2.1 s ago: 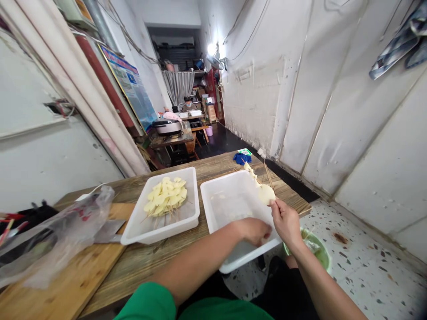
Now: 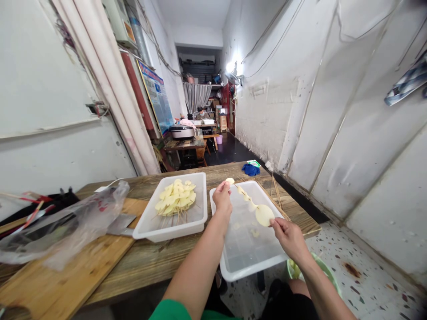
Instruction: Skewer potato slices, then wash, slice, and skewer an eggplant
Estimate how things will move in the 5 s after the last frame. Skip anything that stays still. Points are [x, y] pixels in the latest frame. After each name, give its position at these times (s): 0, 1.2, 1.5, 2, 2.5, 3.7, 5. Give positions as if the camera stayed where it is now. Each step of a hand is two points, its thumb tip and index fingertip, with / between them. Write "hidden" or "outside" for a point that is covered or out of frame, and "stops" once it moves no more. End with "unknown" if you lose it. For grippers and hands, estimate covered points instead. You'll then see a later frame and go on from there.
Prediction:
small potato slice: [230, 181] [233, 182] [236, 185] [233, 186] [237, 187] stops
left hand: [229, 182]/[227, 181] [231, 183]/[232, 182] [233, 184]/[235, 183] [235, 185]/[232, 185] [238, 187]/[236, 187] [238, 183]/[237, 185] [234, 181]/[237, 182]
right hand: [271, 219]/[274, 233] [271, 220]/[272, 232] [271, 219]/[272, 231] [270, 221]/[276, 233] [279, 216]/[285, 226] [275, 222]/[280, 230] [279, 216]/[283, 222]

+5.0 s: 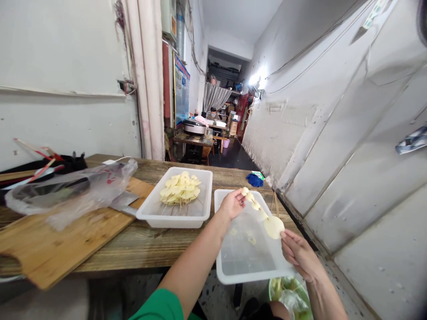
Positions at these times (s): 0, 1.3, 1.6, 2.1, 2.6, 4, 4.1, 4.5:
skewer of potato slices: [264, 216] [249, 219] [243, 207] [182, 182] hidden hidden hidden hidden
small potato slice: [245, 191] [241, 191] [234, 184] [184, 162] hidden hidden hidden hidden
potato scrap: [252, 240] hidden hidden hidden hidden hidden hidden [235, 232]
left hand: [241, 188]/[244, 190] [249, 200]/[252, 200] [242, 196]/[245, 191] [191, 174]/[191, 175] [180, 211]/[173, 225] [159, 255]/[153, 275] [157, 254]/[151, 273] [154, 260]/[146, 282]
right hand: [281, 232]/[283, 240] [261, 234]/[253, 226] [258, 236]/[254, 225] [254, 237]/[250, 231] [254, 239]/[249, 237] [253, 241]/[248, 239] [251, 242]/[247, 239] [240, 233]/[237, 229]

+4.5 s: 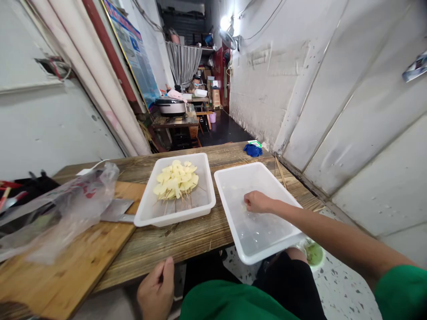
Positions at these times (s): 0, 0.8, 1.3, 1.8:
left hand: [171, 259]/[171, 278] [169, 259]/[171, 276] [162, 263]/[163, 283] [160, 266]/[162, 286]

